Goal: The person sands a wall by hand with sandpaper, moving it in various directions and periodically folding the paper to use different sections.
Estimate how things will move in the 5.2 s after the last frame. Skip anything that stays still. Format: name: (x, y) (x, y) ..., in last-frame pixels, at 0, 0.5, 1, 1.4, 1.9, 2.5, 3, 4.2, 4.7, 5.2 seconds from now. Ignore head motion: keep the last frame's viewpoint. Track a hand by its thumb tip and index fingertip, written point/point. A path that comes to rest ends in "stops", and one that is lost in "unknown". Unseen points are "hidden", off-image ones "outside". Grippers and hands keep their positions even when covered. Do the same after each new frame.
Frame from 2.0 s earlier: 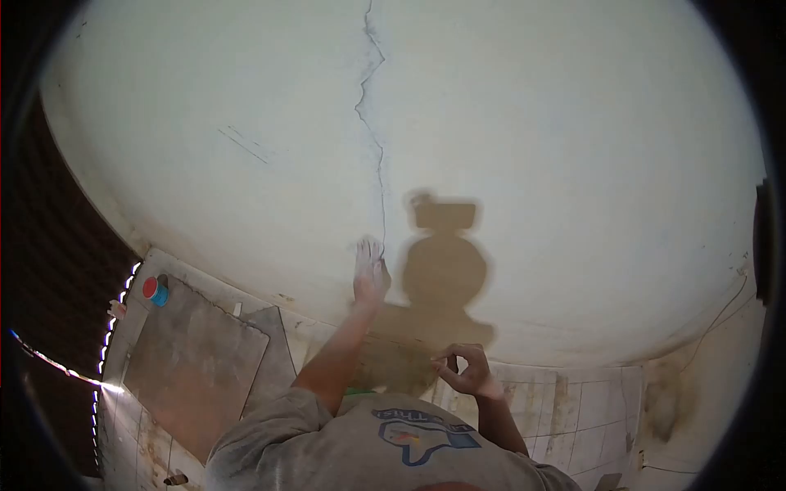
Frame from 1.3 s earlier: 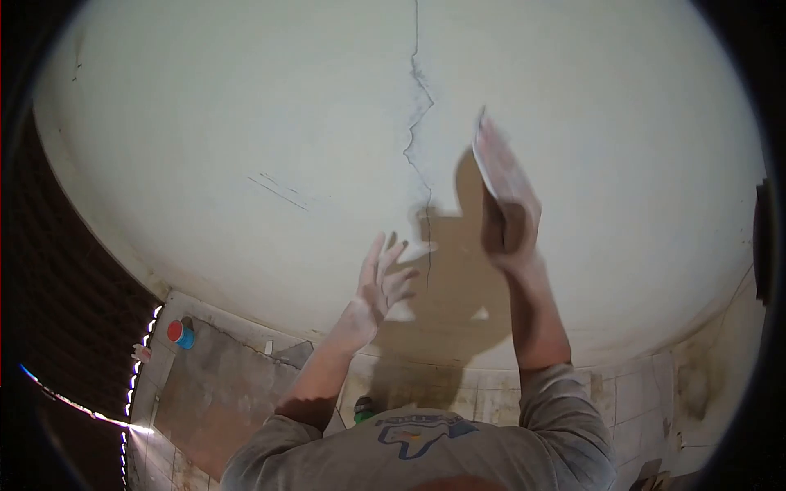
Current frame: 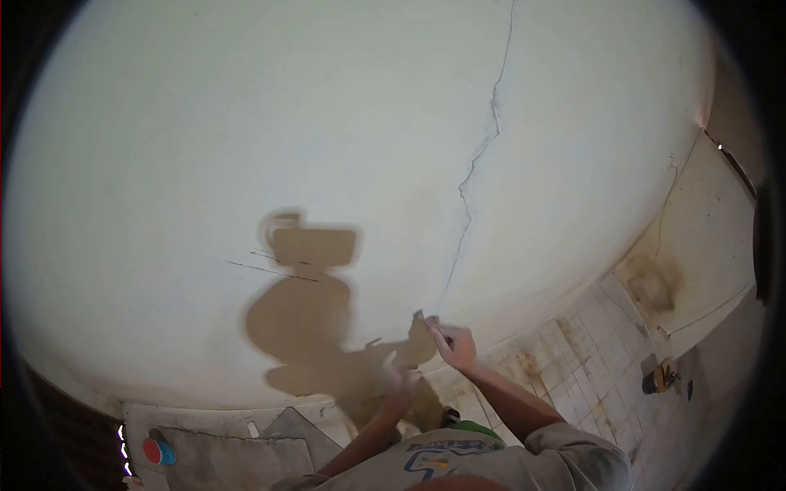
sheet of sandpaper: (431, 322) (445, 337) (444, 270) (473, 162) (414, 320) (421, 365) (470, 245) (487, 348) (502, 267) (465, 241)
left hand: (415, 371)/(399, 354) (446, 334)/(442, 322) (460, 274)/(445, 256) (479, 186)/(483, 144) (434, 334)/(426, 318) (390, 385)/(398, 364) (331, 404)/(337, 385) (471, 360)/(447, 357) (506, 275)/(493, 252) (475, 249)/(465, 226)
right hand: (440, 336)/(434, 333) (448, 345)/(446, 358) (492, 328)/(492, 337) (504, 310)/(501, 321) (468, 343)/(459, 347) (447, 355)/(410, 345) (451, 263)/(461, 233) (484, 347)/(477, 345) (526, 309)/(517, 303) (533, 311)/(524, 306)

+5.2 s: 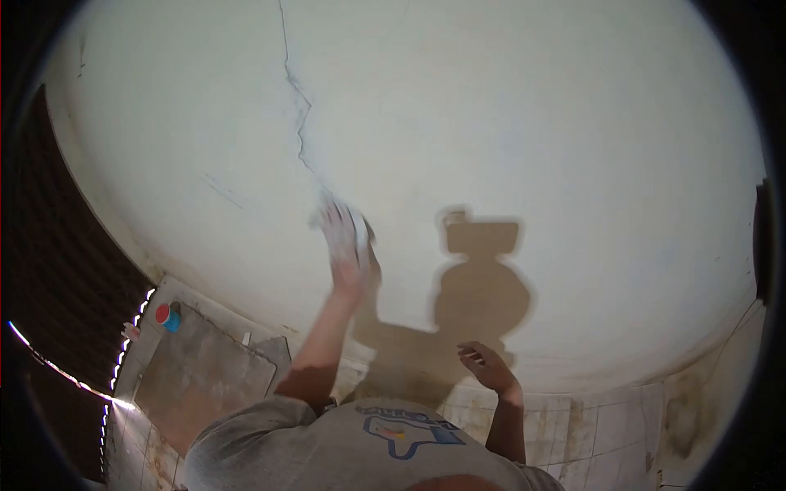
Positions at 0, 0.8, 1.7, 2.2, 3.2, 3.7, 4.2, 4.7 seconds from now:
sheet of sandpaper: (343, 221) (334, 242) (361, 180) (355, 180) (280, 38) (293, 334) (258, 152) (343, 243)
left hand: (363, 237)/(345, 205) (340, 266)/(341, 235) (246, 301)/(270, 277) (204, 312)/(214, 300) (233, 313)/(242, 309) (278, 333)/(297, 318) (268, 165)/(262, 124) (358, 260)/(346, 230)
right hand: (460, 357)/(458, 347) (382, 338)/(376, 336) (343, 205)/(327, 145) (342, 203)/(344, 169) (257, 67)/(276, 28) (304, 323)/(298, 326) (390, 329)/(379, 333) (449, 342)/(432, 351)

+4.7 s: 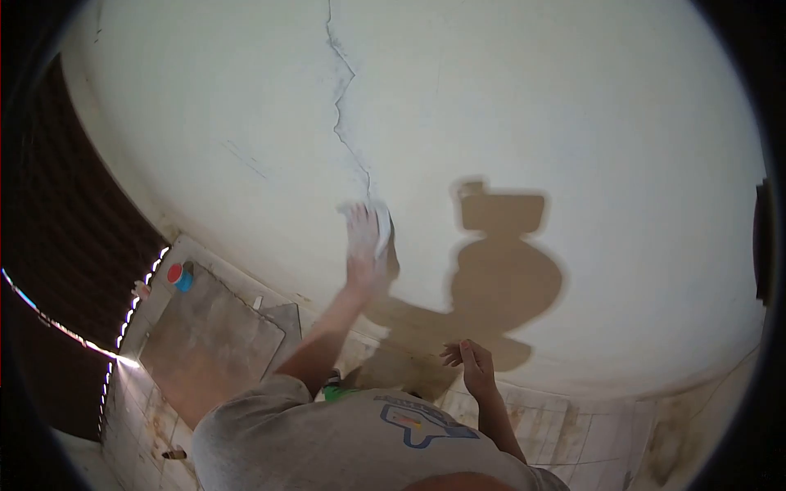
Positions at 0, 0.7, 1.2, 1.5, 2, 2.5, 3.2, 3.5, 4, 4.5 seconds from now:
sheet of sandpaper: (366, 223) (387, 303) (391, 331) (415, 288) (404, 236) (357, 21) (388, 123) (327, 0) (382, 312) (341, 287)
left hand: (380, 243)/(370, 210) (385, 315)/(388, 294) (380, 332)/(388, 322) (310, 254)/(324, 237) (279, 237)/(292, 241) (270, 238)/(282, 242) (296, 299)/(311, 297) (303, 289)/(321, 290) (315, 294)/(333, 289) (335, 288)/(349, 272)
right hand: (465, 341)/(446, 346) (456, 357)/(443, 359) (389, 346)/(382, 333) (390, 263)/(387, 236) (371, 240)/(394, 221) (346, 62)/(346, 9) (375, 158)/(362, 111) (337, 49)/(300, 9) (378, 317)/(382, 312) (334, 303)/(348, 288)

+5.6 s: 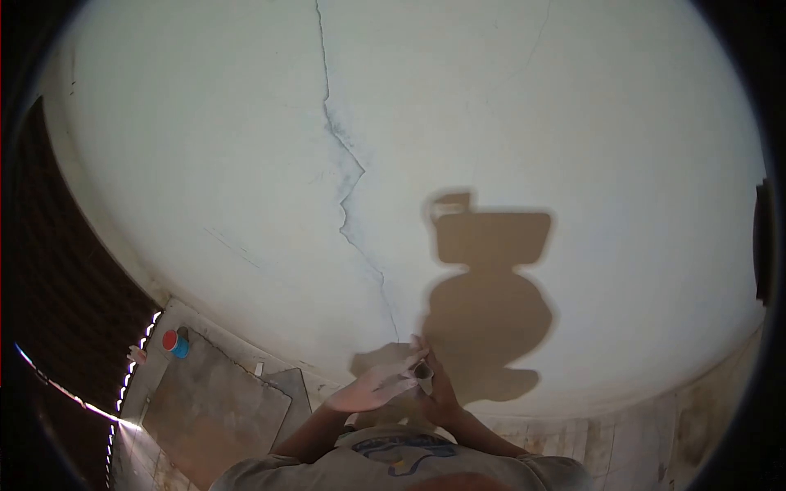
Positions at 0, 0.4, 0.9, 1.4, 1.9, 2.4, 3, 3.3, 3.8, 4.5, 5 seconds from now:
sheet of sandpaper: (421, 369) (385, 370) (410, 310) (402, 305) (409, 260) (396, 258) (414, 339) (410, 258) (412, 322) (409, 253) (443, 267)
left hand: (408, 384)/(418, 361) (368, 361)/(373, 363) (325, 320)/(334, 313) (265, 307)/(285, 292) (285, 317)/(300, 305) (300, 347)/(318, 340) (277, 333)/(293, 329) (304, 347)/(313, 338) (333, 330)/(336, 331) (324, 332)/(326, 338) (330, 341)/(331, 347)
right hand: (409, 383)/(423, 344) (389, 384)/(394, 363) (382, 331)/(401, 307) (377, 317)/(391, 293) (378, 287)/(393, 250) (367, 281)/(375, 246) (396, 349)/(404, 329) (386, 284)/(389, 249) (393, 343)/(403, 316) (370, 279)/(388, 243) (401, 281)/(421, 251)

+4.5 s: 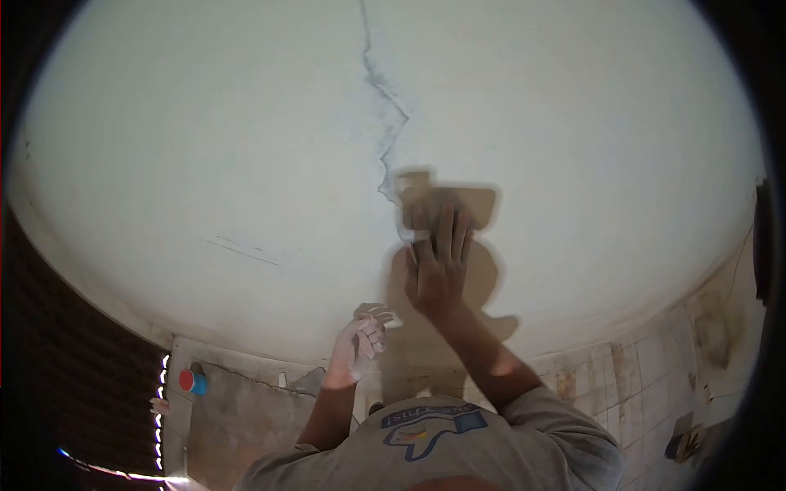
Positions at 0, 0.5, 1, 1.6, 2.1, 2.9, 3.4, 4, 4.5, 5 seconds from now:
sheet of sandpaper: (440, 215) (472, 221) (467, 188) (480, 160) (453, 231) (493, 173) (470, 263) (469, 286) (472, 169) (338, 346)
left hand: (363, 319)/(366, 325) (367, 328)/(369, 334) (331, 326)/(334, 330) (314, 332)/(323, 336) (341, 336)/(347, 342) (378, 339)/(387, 340) (371, 338)/(380, 338) (346, 341)/(361, 330) (341, 346)/(351, 341) (350, 349)/(318, 313)
right hand: (407, 251)/(418, 210) (434, 245)/(446, 212) (445, 227)/(452, 184) (454, 189)/(473, 144) (432, 248)/(445, 216) (461, 211)/(464, 169) (457, 283)/(450, 261) (453, 307)/(452, 285) (450, 219)/(441, 164) (363, 361)/(349, 348)

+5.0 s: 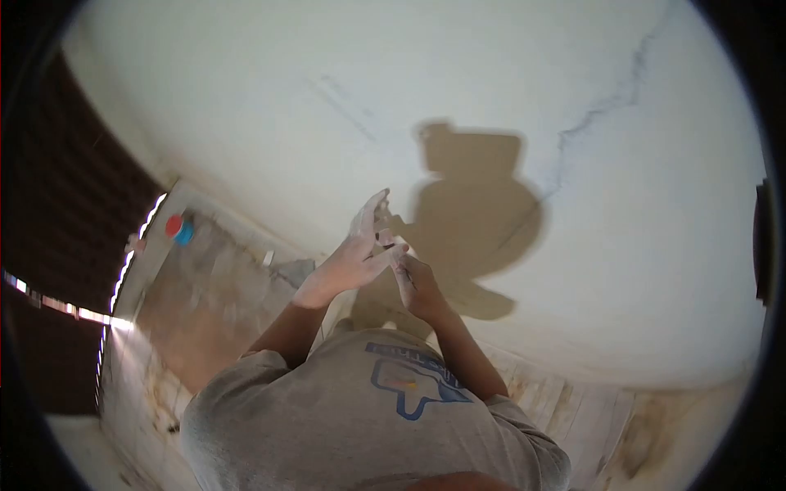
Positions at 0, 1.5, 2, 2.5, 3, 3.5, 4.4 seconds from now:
sheet of sandpaper: (386, 237) (349, 159) (309, 52) (344, 183) (428, 125) (289, 33) (350, 98)
left hand: (399, 246)/(385, 194) (366, 184)/(362, 154) (330, 79)/(325, 41) (348, 211)/(346, 178) (451, 161)/(459, 129) (312, 50)/(298, 21) (404, 136)/(363, 87)
right hand: (400, 264)/(391, 245) (398, 301)/(398, 283) (406, 289)/(412, 272) (424, 310)/(423, 294) (444, 299)/(434, 286) (442, 268)/(430, 264) (441, 237)/(425, 229)

